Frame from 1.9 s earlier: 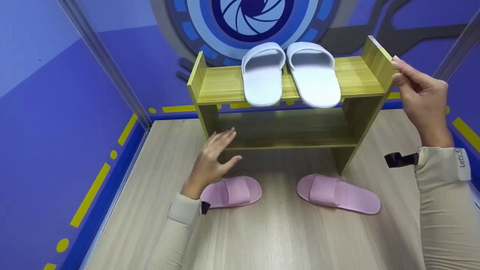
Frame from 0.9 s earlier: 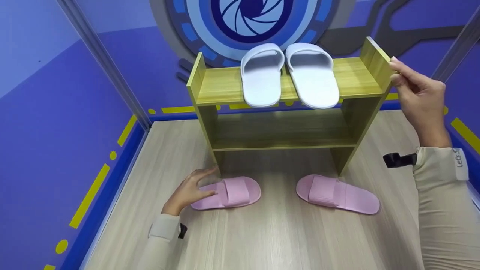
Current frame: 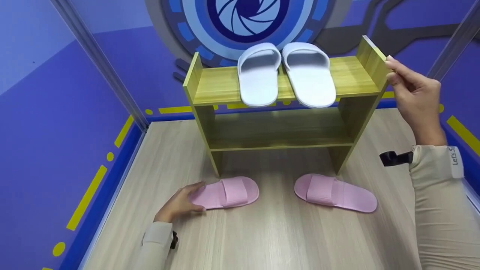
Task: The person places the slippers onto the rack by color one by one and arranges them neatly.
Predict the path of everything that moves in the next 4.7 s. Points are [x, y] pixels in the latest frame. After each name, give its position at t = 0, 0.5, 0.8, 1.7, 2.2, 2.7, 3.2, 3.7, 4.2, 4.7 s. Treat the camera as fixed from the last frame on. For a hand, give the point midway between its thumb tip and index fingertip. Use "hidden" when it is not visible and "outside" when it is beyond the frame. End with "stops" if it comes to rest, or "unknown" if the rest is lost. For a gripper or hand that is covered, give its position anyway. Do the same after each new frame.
pink slipper: [223, 193] [223, 193] [224, 193] [223, 193] [223, 193] [223, 191] [225, 188] [232, 188] [238, 187] [242, 185]
left hand: [208, 199] [207, 201] [206, 201] [205, 203] [204, 202] [203, 198] [204, 196] [210, 195] [214, 194] [217, 193]

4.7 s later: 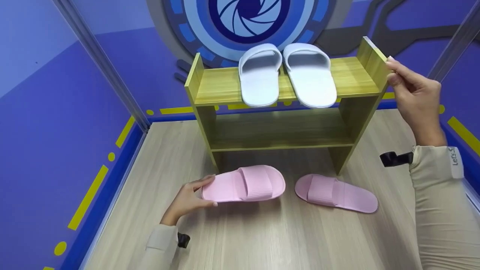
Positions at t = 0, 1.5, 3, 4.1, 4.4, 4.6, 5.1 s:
pink slipper: [243, 184] [257, 158] [257, 137] stops
left hand: [218, 193] [232, 175] [244, 155] stops

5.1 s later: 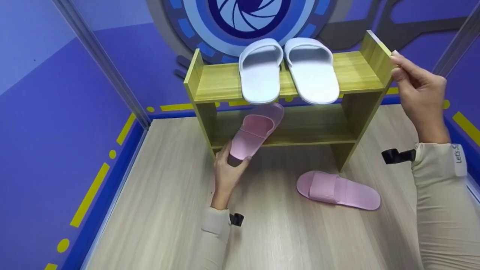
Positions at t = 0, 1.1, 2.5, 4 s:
left hand: [243, 152] [258, 153] [263, 152] [209, 119]
right hand: [393, 67] [393, 68] [393, 68] [396, 83]

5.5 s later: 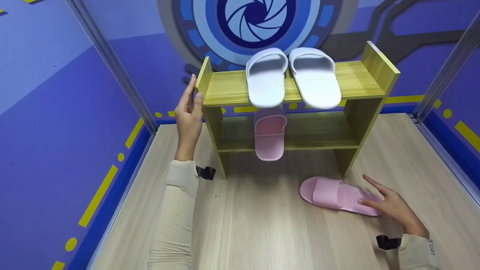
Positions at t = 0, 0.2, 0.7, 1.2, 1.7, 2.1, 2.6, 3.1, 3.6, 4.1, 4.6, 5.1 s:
pink slipper: [341, 197] [341, 197] [341, 197] [341, 196] [341, 195] [341, 196] [341, 196] [340, 196] [339, 193] [337, 189] [335, 184] [331, 177]
right hand: [364, 189] [362, 194] [363, 202] [362, 205] [363, 206] [364, 206] [364, 205] [364, 205] [365, 202] [364, 198] [363, 194] [360, 189]

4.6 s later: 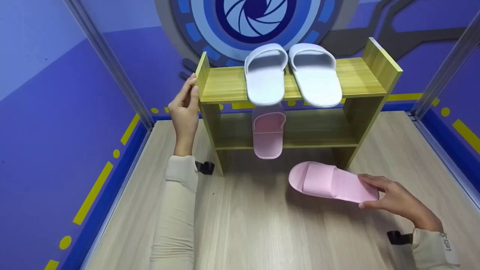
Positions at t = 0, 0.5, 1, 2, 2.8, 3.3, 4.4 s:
pink slipper: [334, 182] [330, 175] [330, 166] [329, 157] [325, 142] [320, 136] [317, 135]
right hand: [362, 192] [358, 188] [358, 181] [356, 176] [348, 166] [337, 159] [332, 158]

